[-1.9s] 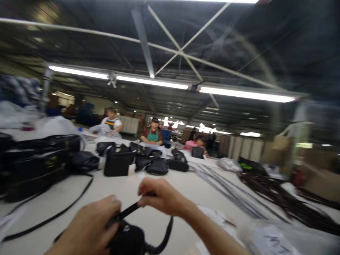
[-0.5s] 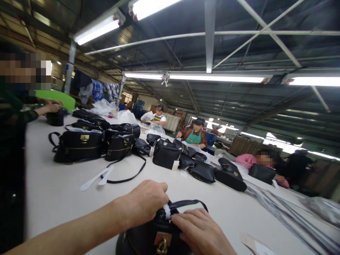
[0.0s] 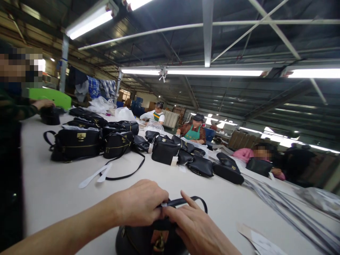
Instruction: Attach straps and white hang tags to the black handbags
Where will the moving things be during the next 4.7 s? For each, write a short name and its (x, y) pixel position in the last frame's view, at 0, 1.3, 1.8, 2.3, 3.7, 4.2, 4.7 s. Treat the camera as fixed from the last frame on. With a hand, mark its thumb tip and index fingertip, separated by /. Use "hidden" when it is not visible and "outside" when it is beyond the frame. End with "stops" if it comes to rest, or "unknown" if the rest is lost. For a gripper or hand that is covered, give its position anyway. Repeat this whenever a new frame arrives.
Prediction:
black handbag with strap and gold lock: (153, 235) (142, 218) (153, 222) (163, 216) (165, 216) (164, 216) (165, 212)
left hand: (161, 210)/(162, 209) (125, 214)/(138, 200) (142, 222)/(147, 214) (145, 212)/(149, 211) unknown

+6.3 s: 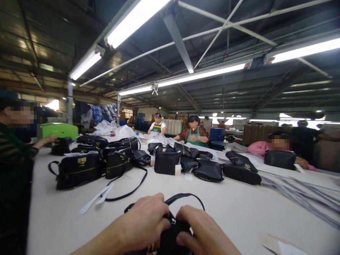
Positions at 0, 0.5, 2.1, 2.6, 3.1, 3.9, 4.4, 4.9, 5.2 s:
black handbag with strap and gold lock: (165, 238) (157, 240) (164, 228) (169, 232) (173, 232) (169, 232) (170, 229) (168, 225) (168, 224)
left hand: (166, 221)/(167, 229) (159, 220)/(158, 223) (155, 233)/(159, 219) (161, 238)/(165, 221) (162, 223)/(164, 226) (165, 221)/(172, 218) (171, 210)/(168, 220) (156, 192)/(151, 207) (145, 191)/(148, 202)

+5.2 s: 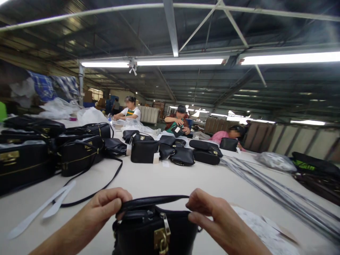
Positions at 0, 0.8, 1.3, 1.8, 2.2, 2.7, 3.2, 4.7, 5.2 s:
black handbag with strap and gold lock: (154, 233) (156, 232) (161, 237) (167, 242) (167, 245) (159, 235) (154, 241) (146, 247) (149, 251)
left hand: (124, 198)/(127, 210) (122, 189)/(123, 199) (132, 178)/(128, 191) (131, 183)/(129, 189) (142, 182)/(129, 187) (136, 173)/(133, 178) (114, 211)/(115, 205) (137, 234)/(134, 240) (155, 236)/(154, 227)
right hand: (191, 217)/(191, 215) (191, 206)/(191, 207) (197, 212)/(196, 215) (205, 229)/(199, 217) (210, 234)/(201, 216) (193, 214)/(193, 216) (183, 214)/(186, 213) (168, 236)/(166, 226) (163, 228)/(158, 229)

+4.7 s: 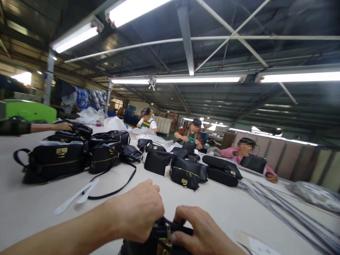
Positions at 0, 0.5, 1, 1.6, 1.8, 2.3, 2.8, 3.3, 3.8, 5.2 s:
black handbag with strap and gold lock: (159, 241) (161, 246) (156, 245) (158, 243) (157, 250) (155, 249) (145, 246) (144, 248) (146, 248) (163, 248)
left hand: (154, 226)/(151, 230) (167, 234)/(166, 226) (161, 220)/(158, 220) (151, 221)/(146, 218) (146, 223)/(142, 221) (140, 220)/(136, 221) (139, 237)/(147, 229) (140, 229)/(143, 230) (142, 225)/(140, 220) (160, 230)/(160, 228)
right hand: (178, 240)/(176, 230) (173, 230)/(169, 231) (176, 226)/(176, 230) (181, 229)/(184, 235) (189, 233)/(192, 243) (172, 227)/(163, 217) (151, 225)/(146, 224) (151, 225)/(144, 221) (151, 228)/(150, 228) (165, 215)/(169, 225)

